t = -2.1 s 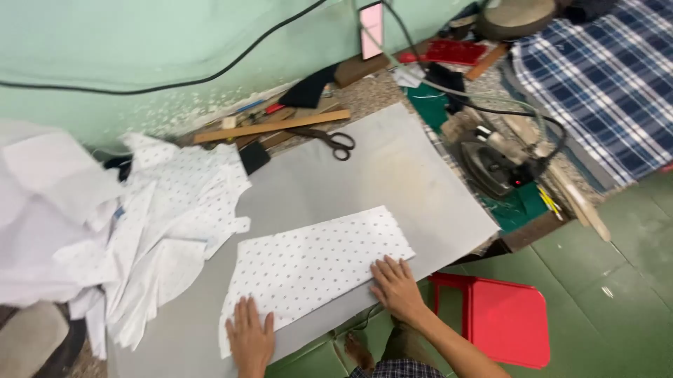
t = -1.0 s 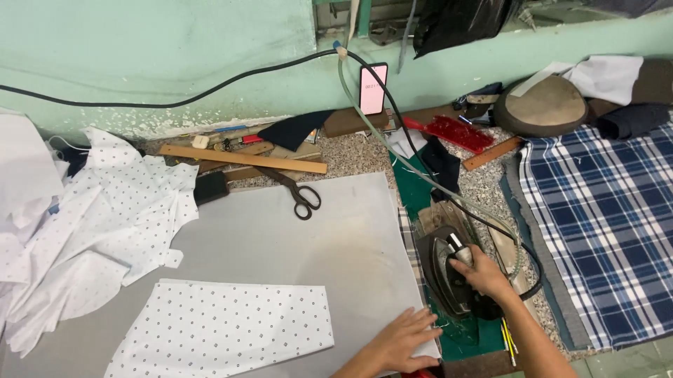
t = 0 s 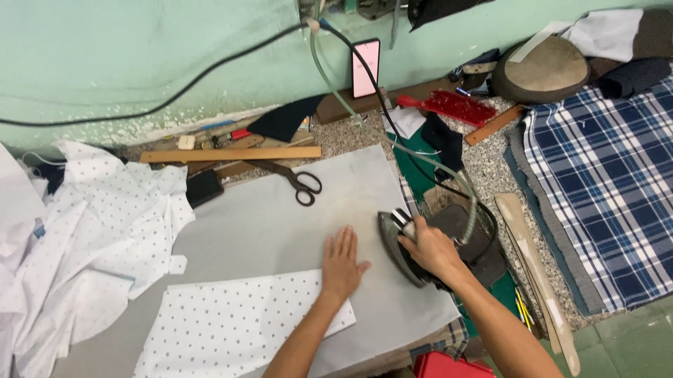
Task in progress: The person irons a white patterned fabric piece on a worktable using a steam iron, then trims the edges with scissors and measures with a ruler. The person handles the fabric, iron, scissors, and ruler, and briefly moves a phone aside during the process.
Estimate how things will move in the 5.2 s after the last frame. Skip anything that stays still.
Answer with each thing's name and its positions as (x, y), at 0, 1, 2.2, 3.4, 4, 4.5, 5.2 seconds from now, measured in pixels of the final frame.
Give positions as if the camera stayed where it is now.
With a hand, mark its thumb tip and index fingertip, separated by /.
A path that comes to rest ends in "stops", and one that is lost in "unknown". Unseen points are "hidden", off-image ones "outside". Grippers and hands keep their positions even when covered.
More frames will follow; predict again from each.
white dotted fabric sleeve piece: (242, 320) (242, 320) (244, 338) (242, 335) (258, 339) (233, 338) (228, 335)
steam iron: (419, 250) (405, 323) (391, 260) stops
left hand: (372, 260)/(356, 236) (245, 331)/(219, 312) (179, 307)/(175, 282) (149, 354)/(145, 367) (191, 319)/(168, 317) (178, 320)/(150, 312) (177, 334)/(153, 318)
right hand: (401, 242)/(414, 226) (388, 309)/(403, 304) (303, 336)/(306, 316) (333, 351)/(323, 346) (334, 337)/(327, 323) (284, 332)/(287, 311) (288, 359)/(289, 329)

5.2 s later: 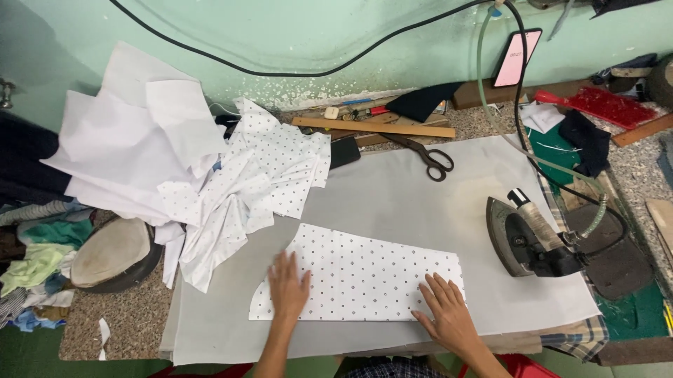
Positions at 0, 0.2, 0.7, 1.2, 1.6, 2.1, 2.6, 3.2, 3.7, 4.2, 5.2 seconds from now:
steam iron: (528, 238) (528, 238) (528, 238) (528, 238) (528, 238) (528, 238) (528, 238) (528, 238) (528, 238) (528, 238) (534, 273)
black rectangular block: (342, 152) (342, 152) (342, 152) (342, 152) (342, 152) (342, 152) (342, 152) (342, 152) (360, 159) (360, 194) (369, 186)
left hand: (308, 271)/(292, 252) (271, 288)/(244, 280) (276, 301)/(264, 305) (329, 281)/(317, 258) (327, 285)/(313, 261) (329, 279)/(314, 255) (329, 279)/(314, 255) (333, 255)/(315, 233) (343, 222)/(339, 213) (351, 181)/(348, 185) (448, 282)/(435, 275)
right hand: (414, 313)/(420, 285) (451, 320)/(438, 303) (480, 315)/(461, 298) (416, 286)/(423, 264) (410, 284)/(417, 259) (412, 284)/(419, 259) (414, 284)/(420, 260) (358, 181)/(349, 156) (372, 180)/(385, 159) (474, 262)/(495, 243) (520, 260)/(530, 239)

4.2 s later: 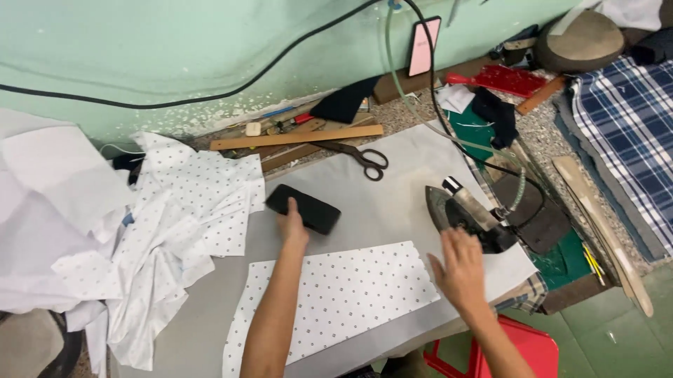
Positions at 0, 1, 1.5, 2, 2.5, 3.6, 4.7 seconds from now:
steam iron: (466, 218) (481, 247) (483, 243) (480, 246) (402, 288) (313, 339) (305, 339)
left hand: (290, 197)/(288, 201) (408, 275)/(395, 270) (391, 295)/(380, 294) (320, 311)/(308, 308) (323, 315)/(307, 294) (198, 374)/(178, 365) (242, 258)/(221, 235)
right hand: (427, 255)/(442, 233) (466, 240)/(470, 216) (499, 273)/(502, 248) (465, 237)/(469, 228) (387, 304)/(378, 276) (291, 373)/(295, 342) (281, 377)/(272, 354)

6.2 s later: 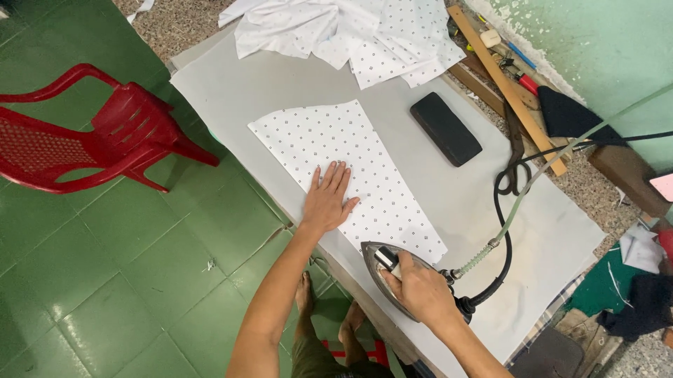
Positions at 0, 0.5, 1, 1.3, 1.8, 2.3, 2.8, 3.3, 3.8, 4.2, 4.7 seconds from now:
steam iron: (408, 281) (404, 282) (387, 254) (391, 228) (424, 280) (426, 279) (440, 295) (496, 330) (499, 331) (462, 352) (372, 263)
left hand: (359, 198)/(349, 169) (371, 201)/(370, 184) (272, 235)/(301, 251) (381, 152)/(393, 128) (373, 173)/(382, 151) (427, 153)/(439, 132) (334, 193)/(343, 160) (400, 279)/(408, 251) (408, 287)/(415, 257) (339, 211)/(343, 179) (332, 193)/(336, 164)
right hand: (384, 274)/(401, 262) (381, 276)/(397, 256) (374, 242)/(396, 234) (389, 205)/(408, 219) (438, 253)/(441, 280) (437, 251)/(444, 278) (447, 270)/(456, 290) (501, 308)/(517, 321) (507, 307)/(523, 319) (458, 334)/(475, 338) (354, 257)/(375, 253)

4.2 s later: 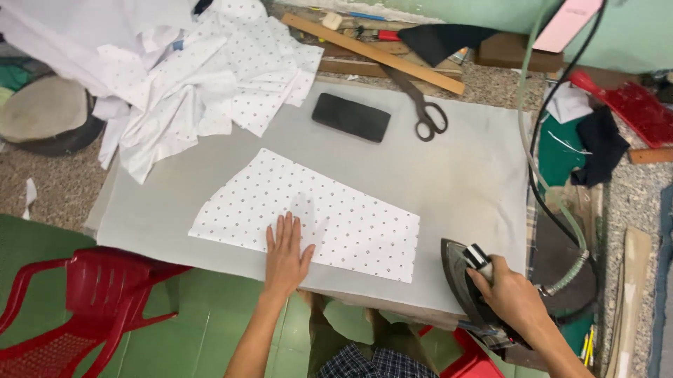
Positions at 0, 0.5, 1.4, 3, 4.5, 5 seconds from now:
steam iron: (484, 287) (367, 268) (236, 235) (211, 234) (301, 241) (361, 264)
black rectangular block: (350, 118) (350, 118) (350, 118) hidden (243, 242) (294, 250)
left hand: (312, 246)/(296, 218) (297, 234)/(284, 207) (177, 221)/(153, 202) (237, 178)/(228, 142) (246, 261)/(258, 241) (291, 270)/(310, 252)
right hand: (470, 275)/(487, 267) (349, 274)/(364, 257) (220, 244)/(231, 225) (190, 242)/(201, 229) (288, 210)/(309, 220) (372, 233)/(378, 254)

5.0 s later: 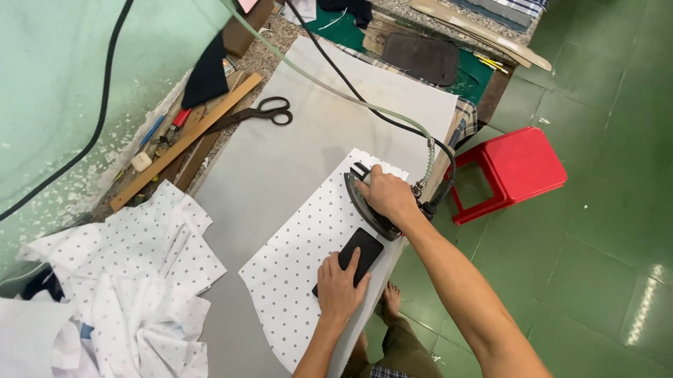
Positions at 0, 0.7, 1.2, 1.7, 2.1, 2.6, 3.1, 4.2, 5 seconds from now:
steam iron: (381, 202) (386, 195) (389, 185) (396, 174) (395, 174) (397, 173) (397, 174) (407, 113) (331, 222)
black rectangular block: (349, 264) (348, 267) (348, 267) (348, 265) (347, 266) (348, 265) (348, 266) (388, 202) (305, 348)
left hand: (367, 272)/(356, 249) (367, 276)/(355, 252) (368, 275)/(354, 252) (368, 272)/(355, 250) (368, 273)/(354, 251) (368, 273)/(355, 249) (368, 273)/(355, 250) (407, 206)/(393, 186) (315, 330)/(288, 340)
right hand: (356, 182)/(376, 184) (364, 177)/(382, 175) (370, 166)/(388, 164) (378, 155)/(395, 153) (378, 155)/(395, 153) (379, 154)/(395, 151) (379, 153)/(396, 152) (384, 107)/(394, 100) (314, 238)/(311, 221)

